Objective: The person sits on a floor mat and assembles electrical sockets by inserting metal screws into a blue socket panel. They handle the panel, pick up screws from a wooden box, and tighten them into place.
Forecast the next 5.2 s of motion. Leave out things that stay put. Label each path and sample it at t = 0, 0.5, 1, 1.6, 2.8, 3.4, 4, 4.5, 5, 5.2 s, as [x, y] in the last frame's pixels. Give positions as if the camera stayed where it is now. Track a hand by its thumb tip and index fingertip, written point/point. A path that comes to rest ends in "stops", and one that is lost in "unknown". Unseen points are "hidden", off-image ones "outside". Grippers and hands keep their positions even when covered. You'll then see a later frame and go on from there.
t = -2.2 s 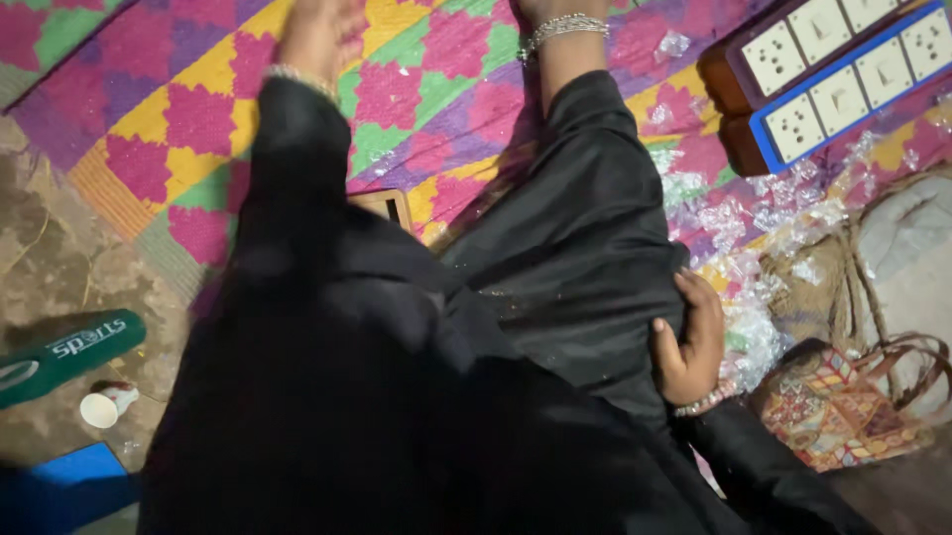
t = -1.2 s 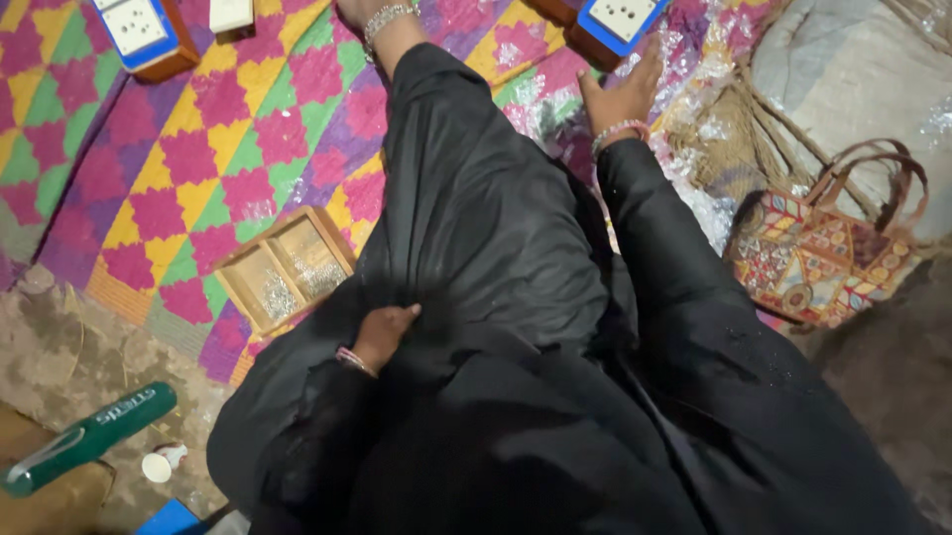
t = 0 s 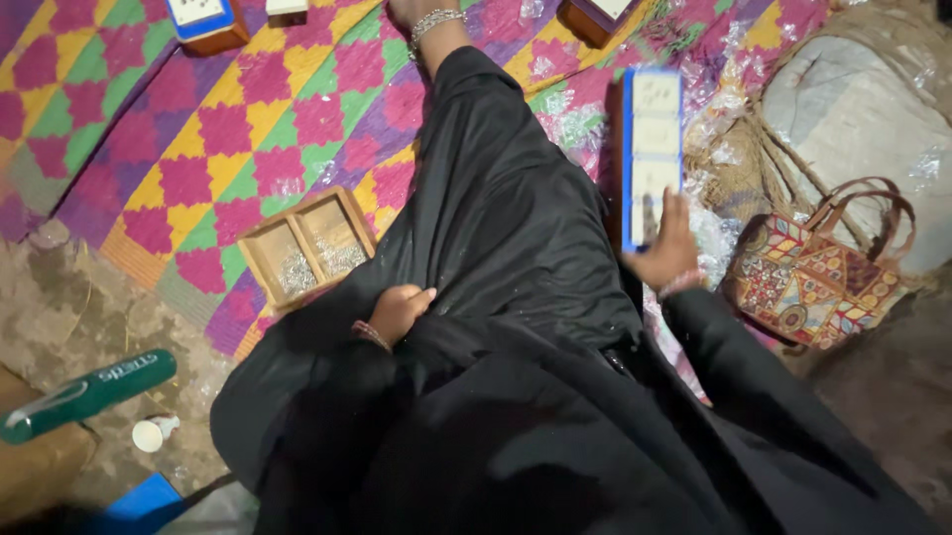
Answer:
blue socket panel with white switches: [652, 156] [631, 203] [626, 183] [630, 185] [635, 181] [646, 179] [639, 186] [636, 189] [641, 187] [647, 193]
long wooden socket base box: [614, 160] [596, 201] [590, 187] [591, 189] [592, 198] [600, 197] [587, 201] [583, 205] [592, 216] [592, 216]
left hand: [431, 290]/[420, 309] [437, 311]/[427, 317] [431, 315]/[423, 319] [431, 314]/[423, 319] [434, 325]/[426, 329] [435, 320]/[428, 322] [439, 315]/[434, 318] stops
right hand: [620, 252]/[658, 191] [608, 280]/[657, 232] [596, 236]/[660, 188] [605, 231]/[657, 191] [609, 229]/[663, 183] [617, 223]/[674, 180] [610, 229]/[662, 190] [608, 234]/[658, 194] [619, 239]/[645, 190] [619, 238]/[645, 186]

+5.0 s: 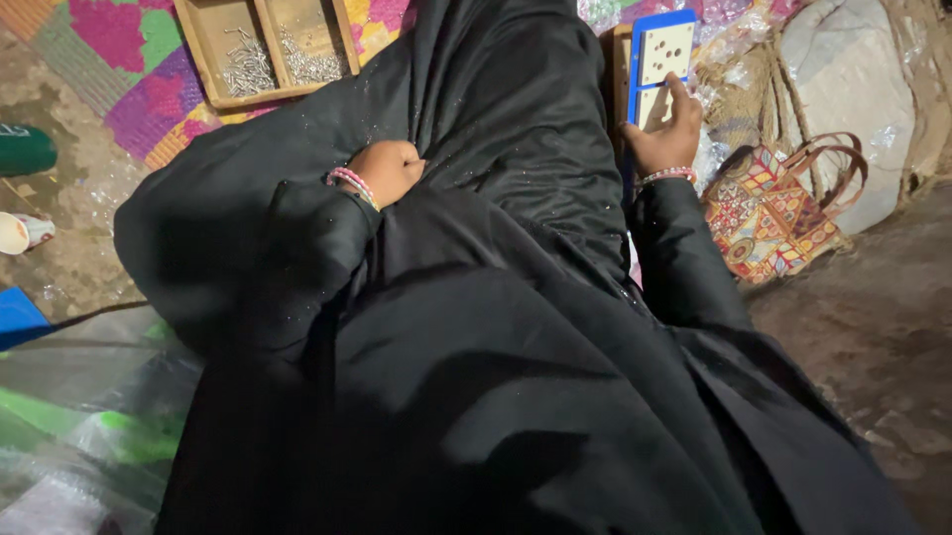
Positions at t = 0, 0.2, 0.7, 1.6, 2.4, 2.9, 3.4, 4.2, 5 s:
blue socket panel with white switches: [660, 77] [672, 82] [581, 94] [453, 117] [448, 120] [453, 89] [452, 85] [439, 87] [465, 98]
left hand: [423, 164]/[412, 167] [425, 165]/[413, 167] [440, 150]/[422, 156] [456, 159]/[439, 157] [451, 160]/[438, 159] [424, 145]/[408, 152] [269, 55]/[278, 50] [296, 54]/[293, 54] outside
right hand: [626, 127]/[673, 76] [634, 122]/[684, 66] [561, 100]/outside [453, 89]/[489, 19] [395, 98]/outside [402, 55]/outside [421, 5]/outside outside [429, 16]/[395, 19]

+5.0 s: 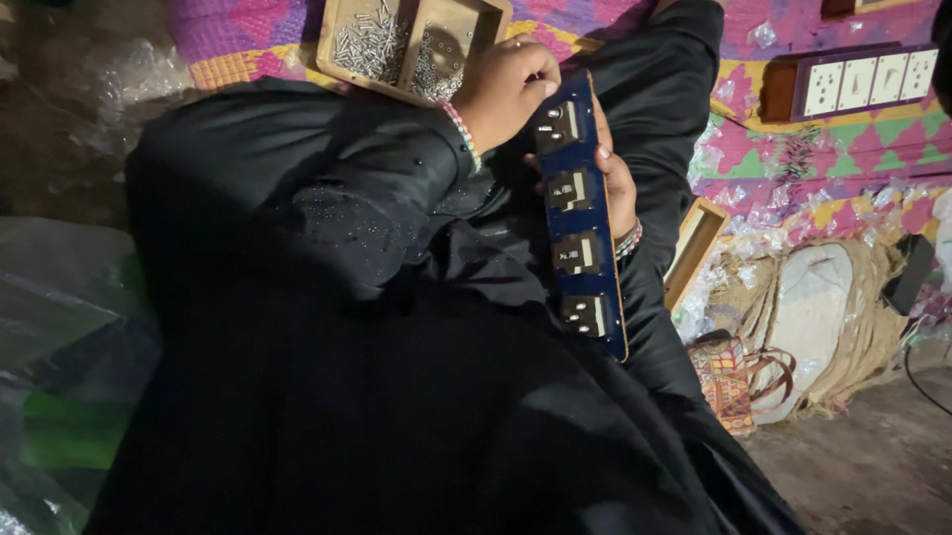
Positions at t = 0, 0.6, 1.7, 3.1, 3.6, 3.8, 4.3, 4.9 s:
blue socket panel with white switches: [580, 217] [580, 216] [577, 218] [574, 218] [571, 220] [573, 225] [567, 237] [561, 230]
left hand: [553, 83]/[548, 80] [559, 93]/[556, 89] [542, 91]/[555, 92] [545, 94]/[552, 84] [555, 101]/[563, 71] [556, 102]/[564, 75] [461, 68]/[453, 71] [456, 88]/[450, 82]
right hand: [602, 148]/[560, 120] [594, 150]/[572, 100] [590, 149]/[570, 95] [579, 151]/[571, 100] [563, 209]/[567, 126] [563, 222]/[574, 148] [575, 226]/[570, 157] [576, 215]/[573, 150]

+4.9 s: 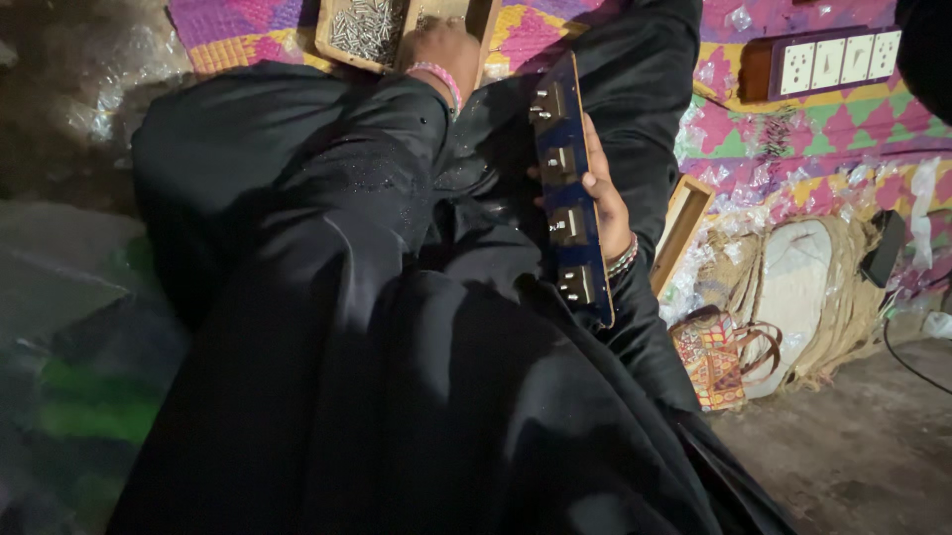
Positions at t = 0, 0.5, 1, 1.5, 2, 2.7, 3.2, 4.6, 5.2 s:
left hand: [459, 61]/[452, 55] [554, 111]/[550, 106] [557, 115]/[554, 110] [559, 111]/[555, 107] [557, 115]/[555, 115] [547, 115]/[563, 122] [549, 111]/[554, 124] [555, 115]/[550, 106] [542, 110]/[554, 101]
right hand: [586, 176]/[580, 114] [585, 171]/[575, 112] [583, 173]/[572, 114] [588, 168]/[570, 115] [590, 170]/[573, 111] [586, 169]/[571, 110] [584, 168]/[571, 110] [562, 201]/[570, 124] [574, 191]/[565, 128]

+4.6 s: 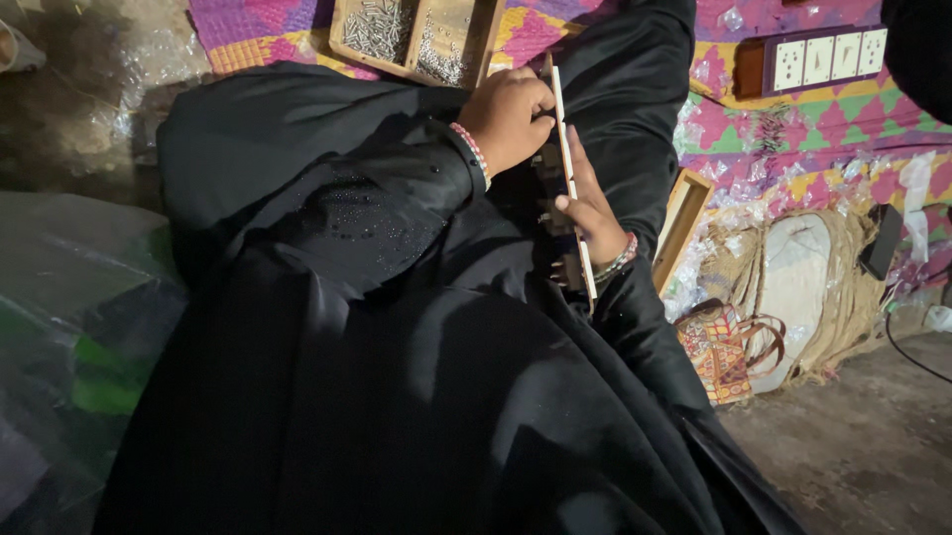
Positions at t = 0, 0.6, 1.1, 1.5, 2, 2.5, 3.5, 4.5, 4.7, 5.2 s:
blue socket panel with white switches: [567, 189] [564, 186] [552, 174] stops
left hand: [550, 119]/[545, 110] [538, 115]/[550, 106] [444, 55]/[441, 54] [452, 66]/[446, 61] [519, 104]/[515, 102] [533, 111]/[526, 108] [536, 109]/[534, 106] [521, 112]/[534, 113] [520, 106]/[535, 111] [520, 116]/[536, 119]
right hand: [560, 203]/[565, 127] [571, 194]/[561, 131] [562, 184]/[551, 119] [560, 175]/[549, 108] [558, 178]/[544, 115] [558, 168]/[540, 121] stops

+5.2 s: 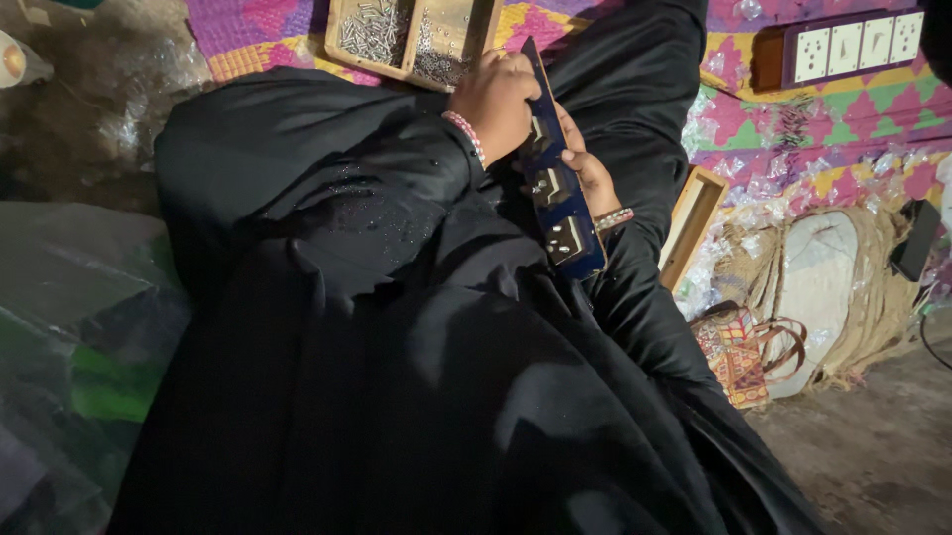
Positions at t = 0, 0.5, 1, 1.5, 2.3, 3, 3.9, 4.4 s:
blue socket panel with white switches: [556, 160] [555, 161] [555, 161] [551, 162] [553, 154] [549, 131] stops
left hand: [522, 107]/[537, 110] [523, 109]/[538, 110] [533, 85]/[517, 62] [548, 85]/[505, 31] [524, 37]/[512, 0] [457, 71]/[457, 65] [459, 74]/[452, 69] [454, 61]/[450, 68]
right hand: [565, 154]/[546, 109] [564, 154]/[543, 108] [566, 155]/[543, 105] [561, 179]/[550, 106] [571, 203]/[561, 134] [579, 167]/[566, 111] stops

